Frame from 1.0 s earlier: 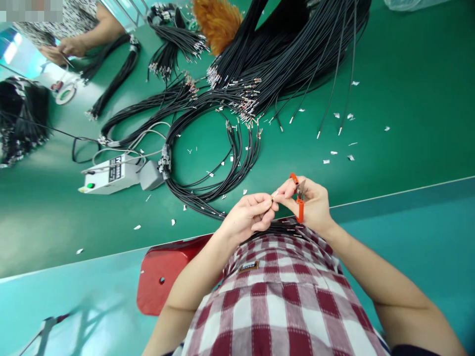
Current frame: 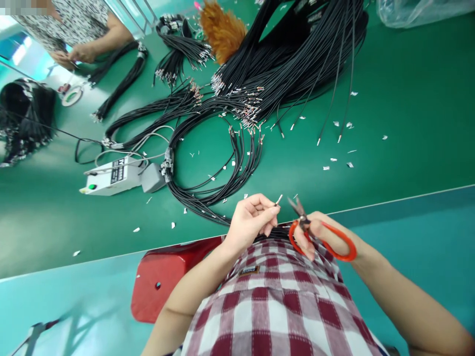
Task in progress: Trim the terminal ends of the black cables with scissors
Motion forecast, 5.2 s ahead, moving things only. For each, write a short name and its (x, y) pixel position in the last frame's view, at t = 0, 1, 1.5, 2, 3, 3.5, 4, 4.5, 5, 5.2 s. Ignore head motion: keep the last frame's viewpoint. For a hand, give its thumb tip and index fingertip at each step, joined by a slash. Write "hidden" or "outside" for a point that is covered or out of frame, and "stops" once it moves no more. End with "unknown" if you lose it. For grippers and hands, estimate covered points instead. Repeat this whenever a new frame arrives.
orange-handled scissors: (312, 230) (305, 193) (305, 202) (312, 204) (309, 196) (306, 194) (304, 223) (301, 218) stops
right hand: (314, 221)/(307, 249) (287, 201)/(294, 199) (284, 204)/(292, 203) (287, 205)/(297, 205) (283, 199)/(295, 197) (283, 197)/(291, 196) (282, 229)/(303, 232) (278, 228)/(306, 225) (275, 224)/(302, 228) (283, 226)/(305, 229)

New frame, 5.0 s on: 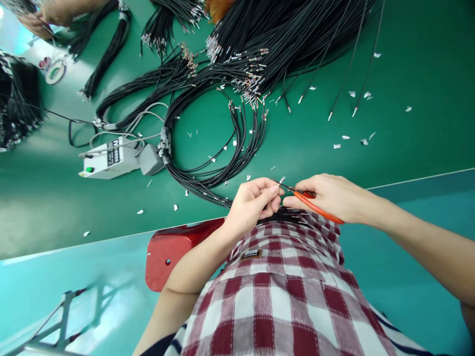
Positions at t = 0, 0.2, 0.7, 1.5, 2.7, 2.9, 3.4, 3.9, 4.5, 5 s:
orange-handled scissors: (307, 201) (308, 200) (318, 175) (318, 174) (324, 152) (320, 164) (315, 173) (329, 180) (321, 175) (328, 175)
black cable with terminal end: (279, 184) (275, 180) (285, 184) (284, 184) (280, 175) (281, 176) (287, 184) (291, 186) (292, 183) (291, 178)
left hand: (284, 184)/(282, 193) (282, 181)/(279, 190) (294, 187)/(283, 195) (288, 183)/(285, 195) (285, 177)/(277, 181) (288, 180)/(279, 183) (295, 189)/(286, 192) (302, 188)/(286, 191) (299, 185)/(293, 178) (292, 176)/(287, 180)
right hand: (281, 205)/(309, 209) (289, 207)/(312, 210) (288, 183)/(301, 180) (288, 182)/(304, 176) (312, 151)/(316, 148) (292, 170)/(306, 168) (291, 182)/(301, 179) (299, 183)/(309, 183) (294, 180)/(308, 177) (306, 174)/(310, 178)

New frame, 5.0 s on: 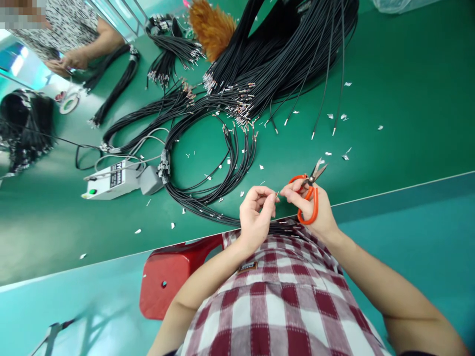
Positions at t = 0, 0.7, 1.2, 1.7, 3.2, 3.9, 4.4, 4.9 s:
orange-handled scissors: (308, 191) (298, 229) (300, 227) (319, 217) (291, 192) (273, 198) (281, 204) (280, 188)
black cable with terminal end: (277, 195) (277, 198) (279, 199) (240, 175) hidden hidden hidden hidden
black cable with terminal end: hidden hidden hidden hidden (260, 202) (246, 196) (244, 195) (258, 201)
left hand: (277, 193)/(274, 197) (278, 193)/(273, 198) (278, 196)/(277, 201) (215, 136)/(230, 154) (262, 205)/(261, 205) (248, 198)/(247, 197) (249, 197)/(249, 196) (262, 202)/(257, 206)
right hand: (288, 191)/(294, 194) (286, 215)/(295, 246) (287, 212)/(299, 242) (318, 201)/(316, 231) (266, 197)/(274, 200) (268, 196)/(284, 195) (262, 198)/(279, 204) (258, 199)/(267, 196)

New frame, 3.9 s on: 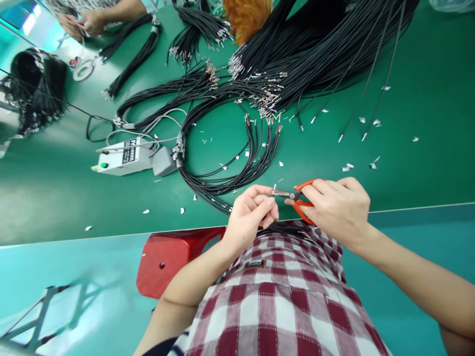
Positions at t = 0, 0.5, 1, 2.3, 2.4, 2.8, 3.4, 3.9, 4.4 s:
orange-handled scissors: (297, 199) (307, 206) (311, 189) (314, 201) (317, 197) (312, 199) (318, 196) (314, 225) (317, 223)
black cable with terminal end: (272, 193) (270, 191) (283, 199) (284, 200) (284, 201) (282, 200) (283, 200) (289, 201) (290, 203)
left hand: (276, 195)/(272, 193) (277, 194)/(273, 193) (289, 201)/(280, 204) (283, 202)/(281, 204) (283, 202)/(283, 207) (282, 200)/(282, 208) (281, 202)/(283, 208) (287, 205)/(289, 208) (288, 207)/(290, 209)
right hand: (293, 195)/(308, 197) (288, 197)/(302, 205) (285, 197)/(293, 196) (291, 203)/(300, 201) (293, 200)/(302, 198) (290, 203)/(298, 199) (295, 201)/(302, 198) (289, 228)/(309, 232) (291, 227)/(314, 231)

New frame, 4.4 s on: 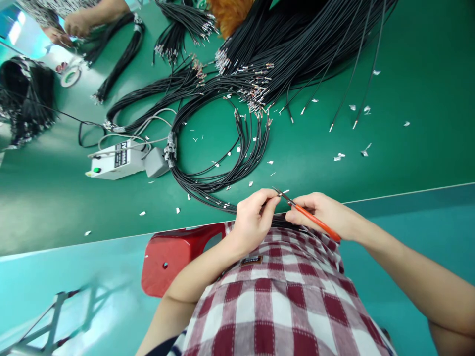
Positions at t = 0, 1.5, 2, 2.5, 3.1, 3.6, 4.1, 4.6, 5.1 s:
orange-handled scissors: (307, 214) (306, 216) (317, 203) (312, 201) (330, 153) (317, 189) (321, 185) (315, 187) (306, 196)
black cable with terminal end: (280, 195) (277, 193) (287, 211) (291, 222) (279, 192) (285, 197) (285, 194) (283, 193) (276, 192)
left hand: (277, 199)/(280, 201) (274, 197)/(276, 199) (283, 212)/(288, 215) (287, 223)/(291, 226) (281, 195)/(279, 196) (284, 201)/(283, 204) (285, 199)/(285, 201) (282, 198)/(280, 202) (275, 196)/(282, 186)
right hand: (281, 219)/(306, 222) (284, 219)/(299, 224) (294, 210)/(302, 210) (294, 221)/(302, 210) (327, 154)/(325, 148) (290, 196)/(302, 194) (293, 188)/(306, 188) (285, 190)/(300, 189) (280, 192)/(293, 196)

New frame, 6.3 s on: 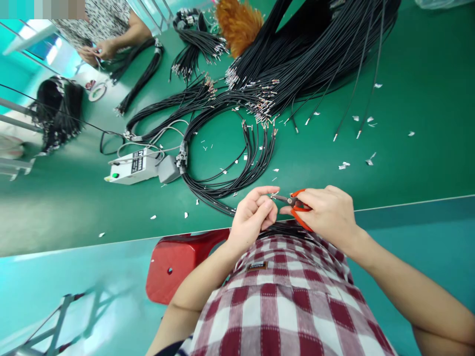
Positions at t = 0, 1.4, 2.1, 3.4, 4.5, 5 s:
orange-handled scissors: (295, 205) (329, 173) (334, 201) (324, 205) (320, 202) (315, 228)
black cable with terminal end: hidden (293, 229) (309, 218) (295, 206) (292, 205) (287, 198)
left hand: (275, 198)/(278, 190) (293, 228)/(294, 228) (312, 221)/(306, 220) (298, 209)/(293, 208) (294, 203)/(290, 211) (288, 197)/(288, 205)
right hand: (284, 204)/(300, 206) (326, 163)/(307, 173) (309, 206)/(317, 204) (300, 206)/(309, 207) (296, 200)/(303, 201) (295, 226)/(314, 233)

